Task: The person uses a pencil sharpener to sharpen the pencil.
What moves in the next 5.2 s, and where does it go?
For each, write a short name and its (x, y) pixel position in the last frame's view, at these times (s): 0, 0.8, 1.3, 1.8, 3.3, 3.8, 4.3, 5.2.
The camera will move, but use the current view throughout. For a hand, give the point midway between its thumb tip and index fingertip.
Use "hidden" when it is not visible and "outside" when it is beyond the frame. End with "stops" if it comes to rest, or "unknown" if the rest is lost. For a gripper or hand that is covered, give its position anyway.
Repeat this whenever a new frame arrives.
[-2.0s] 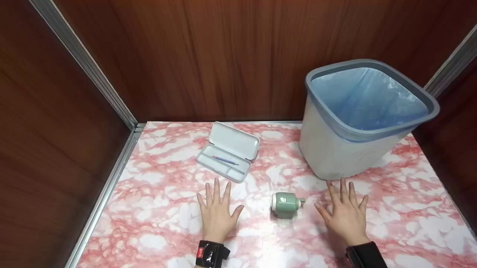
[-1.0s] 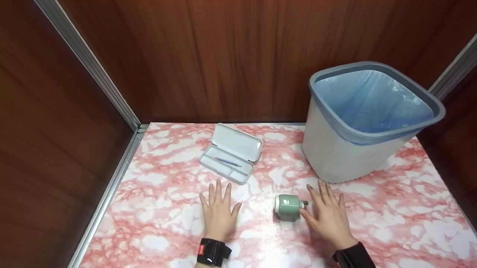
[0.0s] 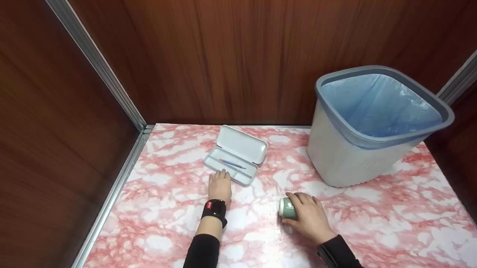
light gray pencil case: (236, 156) (244, 161) (243, 166) (243, 165) (237, 179) stops
blue pencil: (233, 164) (242, 170) (244, 175) (243, 175) (238, 188) (237, 185) (236, 183) (260, 200)
left hand: (231, 174) (245, 181) (250, 185) (245, 186) (234, 190) unknown
right hand: (288, 204) (288, 204) (288, 204) (259, 197) (257, 202) (255, 206) (253, 206) (296, 202)

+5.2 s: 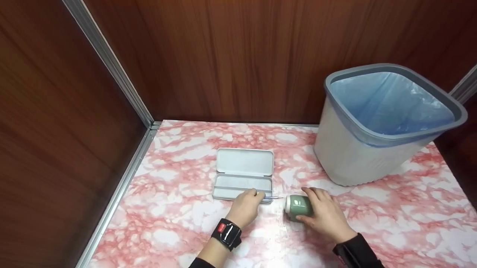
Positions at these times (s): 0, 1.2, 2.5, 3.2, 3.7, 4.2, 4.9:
blue pencil: (267, 197) (277, 203) hidden (279, 203) stops
left hand: (262, 197) (280, 205) (298, 197) (307, 206) stops
right hand: (303, 199) (300, 204) (321, 209) (323, 209) (325, 200) (322, 197) (319, 211)

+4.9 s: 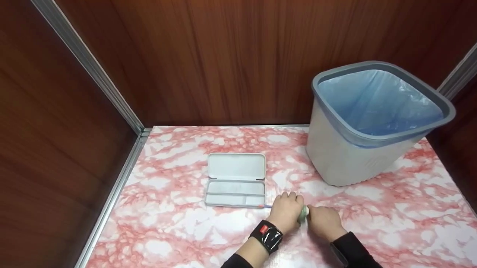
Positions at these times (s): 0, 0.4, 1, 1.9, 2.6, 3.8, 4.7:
right hand: (313, 213) (316, 227) (317, 224) (318, 203) (311, 214) (319, 218) (314, 199)

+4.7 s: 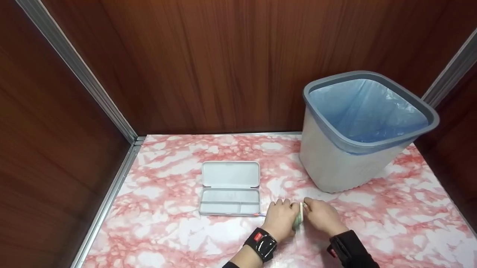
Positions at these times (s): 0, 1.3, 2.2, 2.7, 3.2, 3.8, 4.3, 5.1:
right hand: (308, 206) (313, 232) (310, 207) (306, 208) (305, 221) (314, 236) (313, 222) (306, 205)

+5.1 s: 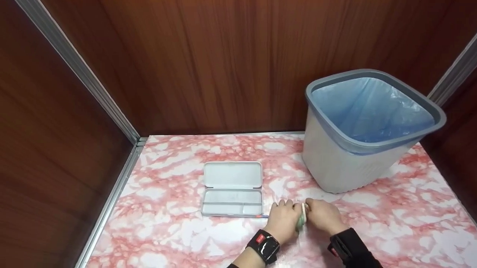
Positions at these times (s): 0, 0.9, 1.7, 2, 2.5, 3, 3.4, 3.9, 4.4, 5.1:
right hand: (309, 206) (311, 227) (316, 231) (316, 221) (311, 206) (309, 205) (310, 223) (315, 235) (316, 235) (314, 210)

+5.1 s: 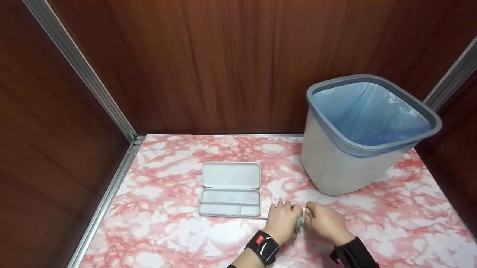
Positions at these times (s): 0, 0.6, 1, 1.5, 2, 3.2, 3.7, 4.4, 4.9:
right hand: (312, 211) (307, 208) (306, 217) (309, 233) (315, 236) (307, 215) (310, 233) (315, 229) (313, 212)

